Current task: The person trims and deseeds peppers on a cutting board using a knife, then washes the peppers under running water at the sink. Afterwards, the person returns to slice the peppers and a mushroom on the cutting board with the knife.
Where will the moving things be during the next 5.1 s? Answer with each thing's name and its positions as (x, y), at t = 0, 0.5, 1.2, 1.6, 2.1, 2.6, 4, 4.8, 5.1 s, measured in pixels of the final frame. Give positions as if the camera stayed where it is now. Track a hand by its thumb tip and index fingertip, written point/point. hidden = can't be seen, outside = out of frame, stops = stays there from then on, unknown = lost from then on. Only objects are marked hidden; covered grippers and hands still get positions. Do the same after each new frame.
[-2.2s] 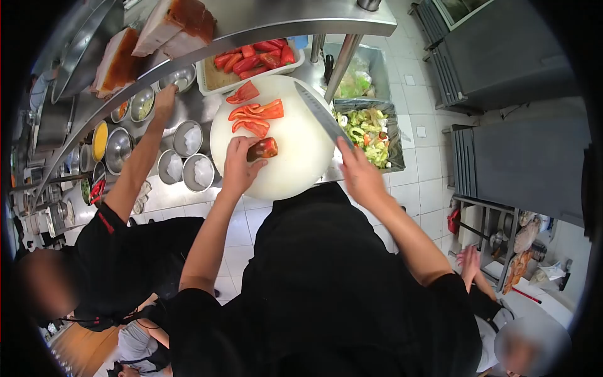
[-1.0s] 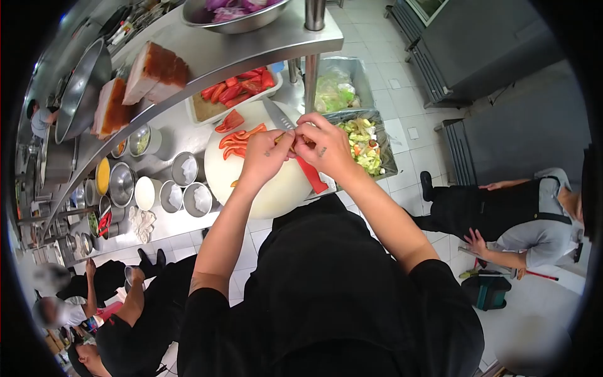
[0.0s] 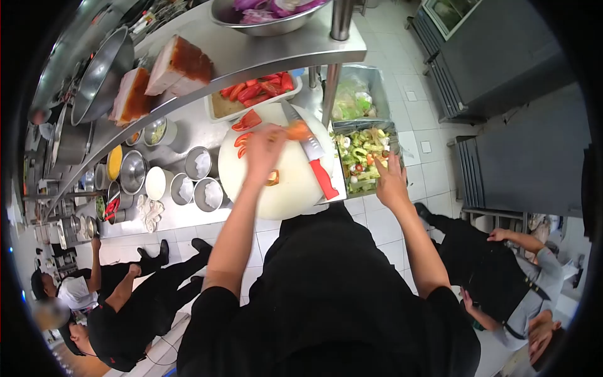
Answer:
red-handled kitchen knife: (310, 147) (310, 147) (310, 147) (310, 147) (310, 147) (310, 147) (318, 159) (316, 160) (314, 163)
red-green pepper half: (296, 131) (262, 123) stops
greenish-red pepper half: (272, 177) (247, 184) (282, 171) (324, 164) (346, 151) (367, 140) (253, 116) stops
left hand: (285, 131)/(283, 131) (253, 178)/(250, 174) (281, 152)/(286, 147) (312, 149)/(316, 145) (325, 141)/(327, 136) (358, 127)/(359, 123) (250, 91)/(248, 84) (272, 89)/(274, 78) (273, 88)/(277, 75)
right hand: (386, 181)/(380, 162) (276, 175)/(273, 172) (294, 164)/(291, 161) (321, 160)/(321, 154) (346, 149)/(348, 143) (378, 149)/(379, 124) (325, 199)/(329, 185) (326, 208)/(328, 188) (332, 206)/(330, 189)

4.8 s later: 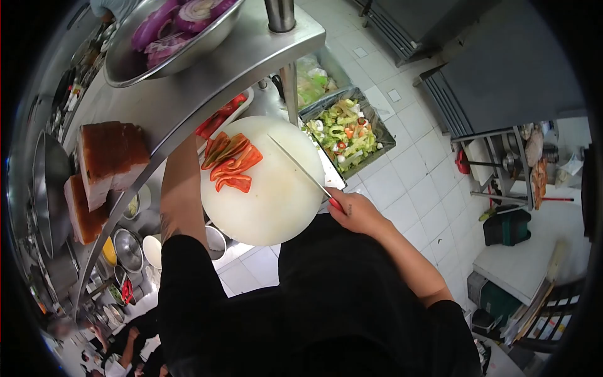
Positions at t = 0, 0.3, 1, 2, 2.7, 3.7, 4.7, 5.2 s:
red-handled kitchen knife: (304, 172) (303, 175) (315, 181) (326, 203) (360, 154) (337, 202) (300, 204) (300, 203)
wide red pepper half: hidden hidden (284, 206) (288, 202) (272, 201) (281, 200) stops
narrow red pepper half: hidden hidden (290, 210) (291, 206) (277, 207) (282, 210) stops
red pepper stem end: hidden hidden (287, 198) (289, 197) (330, 118) hidden hidden hidden
left hand: (223, 108)/(221, 95) (224, 107)/(222, 92) (294, 207)/(280, 204) (291, 211)/(290, 204) (277, 213)/(261, 202) (274, 215)/(275, 193) stops
right hand: (332, 209)/(325, 189) (337, 205)/(328, 189) (355, 193)/(358, 186) (365, 212)/(365, 207) (385, 182)/(390, 179) (374, 206)/(368, 199) (331, 209)/(331, 204) (333, 207)/(332, 203)

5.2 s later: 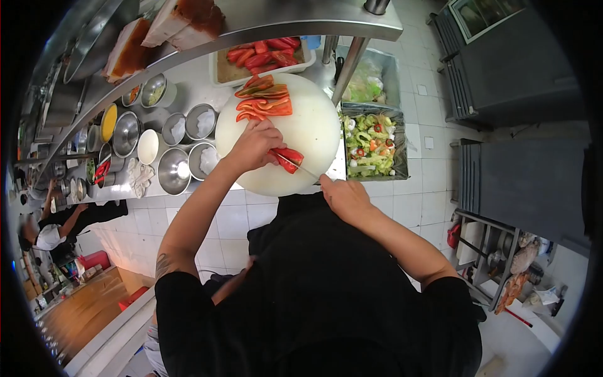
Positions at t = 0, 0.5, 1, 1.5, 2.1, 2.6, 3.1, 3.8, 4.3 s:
red-handled kitchen knife: (301, 168) (343, 160) (311, 108) stops
wide red pepper half: (291, 156) (261, 146) (260, 137) (307, 114) (366, 119) (370, 117) (381, 110) (391, 132) (332, 134)
narrow red pepper half: (287, 164) (260, 154) stops
left hand: (275, 165)/(284, 149) (257, 164)/(257, 143) (249, 140)/(249, 139) (306, 105)/(307, 107) (362, 106)/(366, 111) (370, 106)/(370, 108) (381, 99)/(380, 99) (390, 123)/(385, 123) (322, 121)/(327, 113)
right hand: (328, 189)/(329, 185) (375, 195)/(372, 179) (304, 143)/(302, 127) (320, 123)/(314, 116) (375, 130)/(375, 126) (377, 125)/(381, 122) (386, 123)/(388, 116) (403, 202)/(405, 202) (352, 130)/(353, 123)

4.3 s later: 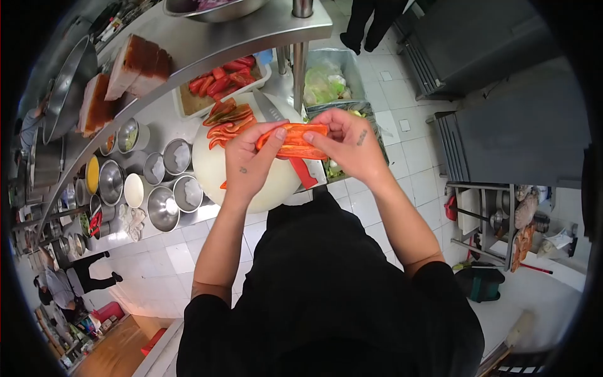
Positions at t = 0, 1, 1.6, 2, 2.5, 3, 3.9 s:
wide red pepper half: (294, 140) (272, 140) (210, 169) (203, 209) (220, 205) (247, 183) (345, 156)
narrow red pepper half: (224, 185) (224, 185) (224, 185) (228, 183) (223, 169) (245, 134) (367, 108)
left hand: (281, 131)/(285, 122) (259, 130)/(264, 118) (201, 164)/(205, 162) (189, 184)/(193, 181) (224, 165)/(233, 160) (254, 130)/(258, 121) (345, 98)/(345, 106)
right hand: (311, 132)/(312, 126) (289, 133)/(287, 126) (268, 171)/(264, 163) (249, 183)/(249, 177) (244, 173)/(237, 163) (271, 143)/(270, 137) (374, 102)/(372, 90)

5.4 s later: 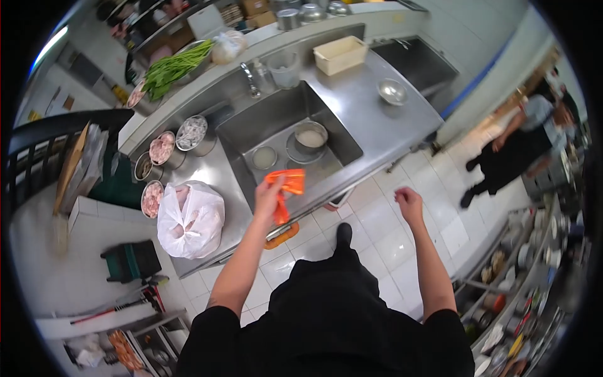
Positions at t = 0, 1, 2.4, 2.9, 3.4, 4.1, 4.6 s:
wide red pepper half: (281, 211) (267, 131) (259, 139) (266, 140) (261, 136) (265, 125) (263, 114)
narrow red pepper half: (287, 180) (259, 115) (267, 116) (262, 115) (258, 112) (256, 105) (251, 98)
left hand: (282, 175)/(283, 179) (256, 113)/(256, 114) (263, 112)/(268, 116) (256, 115)/(260, 120) (258, 108)/(262, 111) (252, 101)/(256, 101) (240, 99)/(249, 97)
right hand: (399, 194)/(396, 192) (264, 118)/(266, 116) (267, 110)/(268, 114) (257, 108)/(259, 114) (259, 105)/(259, 105) (260, 98)/(260, 101) (261, 99)/(262, 103)

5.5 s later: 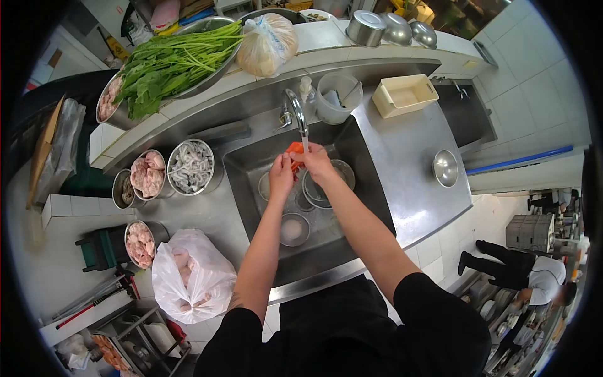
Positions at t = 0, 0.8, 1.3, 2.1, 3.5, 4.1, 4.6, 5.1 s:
wide red pepper half: (295, 165) (290, 161) (290, 163) (297, 158) (296, 150) (294, 147) (294, 150) (299, 149)
narrow red pepper half: (295, 150) (293, 167) (296, 172) (300, 167) (310, 141) (313, 146) (311, 140) (310, 149)
left hand: (289, 153)/(295, 156) (281, 160)/(289, 165) (288, 158)/(294, 158) (288, 144)/(293, 147) (282, 139)/(289, 136) (299, 150)/(287, 137) (288, 146)/(293, 146) (289, 145)/(291, 138)
right hand: (290, 150)/(291, 151) (288, 147)/(288, 149) (292, 146)/(295, 145) (297, 138)/(296, 146) (297, 142)/(297, 141) (300, 157)/(308, 144) (296, 147)/(302, 136) (291, 152)/(293, 146)

